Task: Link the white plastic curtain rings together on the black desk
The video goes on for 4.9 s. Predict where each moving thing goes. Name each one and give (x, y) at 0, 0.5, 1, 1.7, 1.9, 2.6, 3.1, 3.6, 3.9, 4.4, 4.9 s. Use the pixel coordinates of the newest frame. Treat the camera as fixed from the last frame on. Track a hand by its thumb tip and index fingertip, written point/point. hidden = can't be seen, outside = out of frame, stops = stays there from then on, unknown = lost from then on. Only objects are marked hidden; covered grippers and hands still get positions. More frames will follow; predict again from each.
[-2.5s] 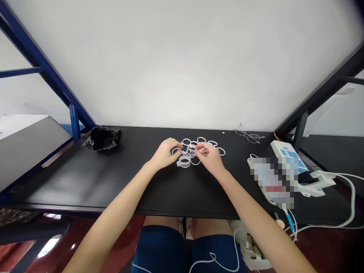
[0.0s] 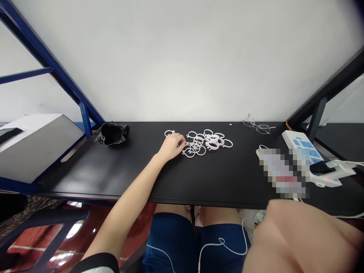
white plastic curtain ring: hidden hidden hidden hidden (197, 146) (194, 135) (193, 137) (198, 141) (197, 144) stops
left hand: (184, 141)/(184, 144) (184, 141)/(183, 144) (184, 141)/(184, 144) (181, 144)/(183, 145) (180, 143)/(183, 144) (190, 137)/(186, 127) (197, 140)/(198, 139) (200, 148)/(198, 143) (202, 151)/(199, 146) (202, 151)/(198, 147) (201, 152)/(197, 148)

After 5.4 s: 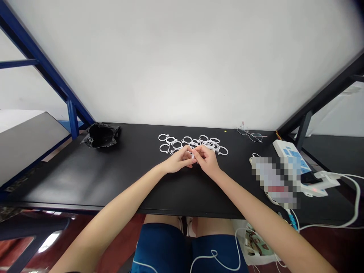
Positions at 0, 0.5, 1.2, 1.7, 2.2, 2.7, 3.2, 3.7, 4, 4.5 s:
white plastic curtain ring: (192, 153) (181, 153) (182, 168) stops
white plastic curtain ring: hidden hidden hidden (192, 153) (191, 153) (192, 154) (193, 156) (194, 156) (194, 156) (193, 165)
left hand: (197, 160)/(194, 156) (187, 156)/(186, 151) (182, 177)/(185, 165) (185, 148)/(181, 146) (189, 151)/(188, 150) (188, 151)/(187, 151) (192, 155)/(190, 155) (192, 155)/(190, 156) (192, 155)/(190, 156) (179, 146)/(176, 147)
right hand: (193, 151)/(195, 156) (203, 145)/(201, 146) (191, 161)/(199, 158) (192, 158)/(199, 157) (190, 159)/(193, 155) (188, 158)/(187, 153) (187, 158)/(193, 163) (188, 158)/(195, 164) (188, 158)/(197, 163) (188, 167)/(192, 162)

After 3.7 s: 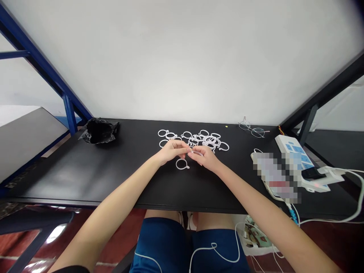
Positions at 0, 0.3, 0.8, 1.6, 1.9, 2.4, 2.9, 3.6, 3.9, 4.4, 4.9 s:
white plastic curtain ring: (195, 152) (195, 152) (193, 160) (195, 164) (196, 167) stops
white plastic curtain ring: hidden hidden (178, 149) (178, 149) (178, 149) (185, 148) (191, 152) (195, 149) stops
left hand: (192, 151)/(190, 152) (192, 151)/(190, 152) (179, 142)/(176, 143) (176, 145)/(175, 146) (176, 146)/(174, 146) (184, 145)/(182, 146) (189, 147)/(186, 149) (188, 147)/(190, 149) (187, 147)/(187, 151) stops
right hand: (188, 154)/(195, 159) (188, 154)/(198, 159) (188, 162)/(192, 158) (184, 164)/(191, 162) (185, 162)/(191, 161) (186, 159)/(186, 143) (186, 158)/(186, 147) (189, 154)/(191, 146) (189, 155)/(189, 147) (191, 151)/(188, 147) (192, 148)/(189, 153)

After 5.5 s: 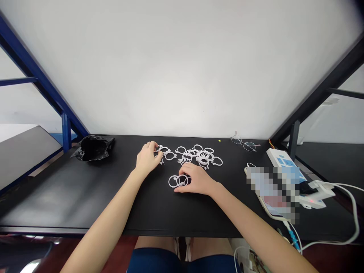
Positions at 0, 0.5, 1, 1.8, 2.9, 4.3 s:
white plastic curtain ring: (159, 159) (161, 158) (162, 153) (183, 163) (184, 169) (181, 186)
left hand: (160, 150)/(159, 149) (162, 159)/(163, 159) (161, 156)/(162, 157) (188, 166)/(189, 166) (185, 170)/(185, 171) (185, 182)/(182, 187)
right hand: (176, 191)/(183, 178) (177, 192)/(180, 177) (176, 187)/(180, 176) (185, 163)/(195, 171) (188, 167)/(189, 176) (189, 185)/(182, 185)

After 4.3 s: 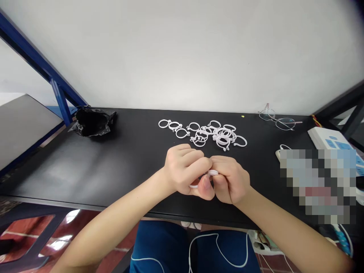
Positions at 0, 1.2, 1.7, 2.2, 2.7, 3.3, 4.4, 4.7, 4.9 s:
white plastic curtain ring: (203, 179) (186, 148) (184, 151) hidden hidden hidden hidden hidden hidden
white plastic curtain ring: hidden (201, 144) (202, 138) (204, 140) (202, 140) (203, 144) (194, 146) (191, 146) (192, 148)
left hand: (210, 175)/(201, 176) (198, 149)/(190, 151) (198, 148)/(189, 150) (203, 148)/(203, 135) (206, 151)/(209, 137) (205, 155)/(208, 140) (198, 154)/(199, 141) (194, 155)/(194, 143) (194, 157)/(196, 143)
right hand: (215, 177)/(203, 176) (199, 150)/(199, 150) (206, 136)/(204, 134) (203, 139)/(202, 139) (209, 138)/(207, 134) (206, 141)/(204, 141) (214, 137)/(212, 138) (205, 148)/(206, 149) (206, 148)/(208, 149)

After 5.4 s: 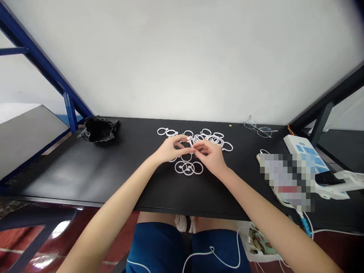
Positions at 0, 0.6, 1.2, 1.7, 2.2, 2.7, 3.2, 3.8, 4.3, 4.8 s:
white plastic curtain ring: (192, 143) (192, 142) (192, 146) (192, 147) (192, 147) (192, 147) (191, 148) (187, 155) hidden hidden
left hand: (194, 151)/(191, 141) (194, 148)/(194, 136) (195, 152)/(197, 142) (194, 152)/(196, 143) (194, 152)/(196, 143) (194, 152)/(196, 144) (195, 151)/(196, 140) (196, 161)/(195, 152) (191, 150)/(192, 149) (194, 153)/(192, 137)
right hand: (193, 149)/(194, 148) (191, 151)/(192, 150) (196, 150)/(191, 147) (195, 150)/(191, 150) (195, 150)/(190, 151) (195, 150)/(191, 151) (210, 138)/(214, 127) (199, 147)/(197, 144) (200, 153)/(194, 149) (197, 143)/(200, 140)

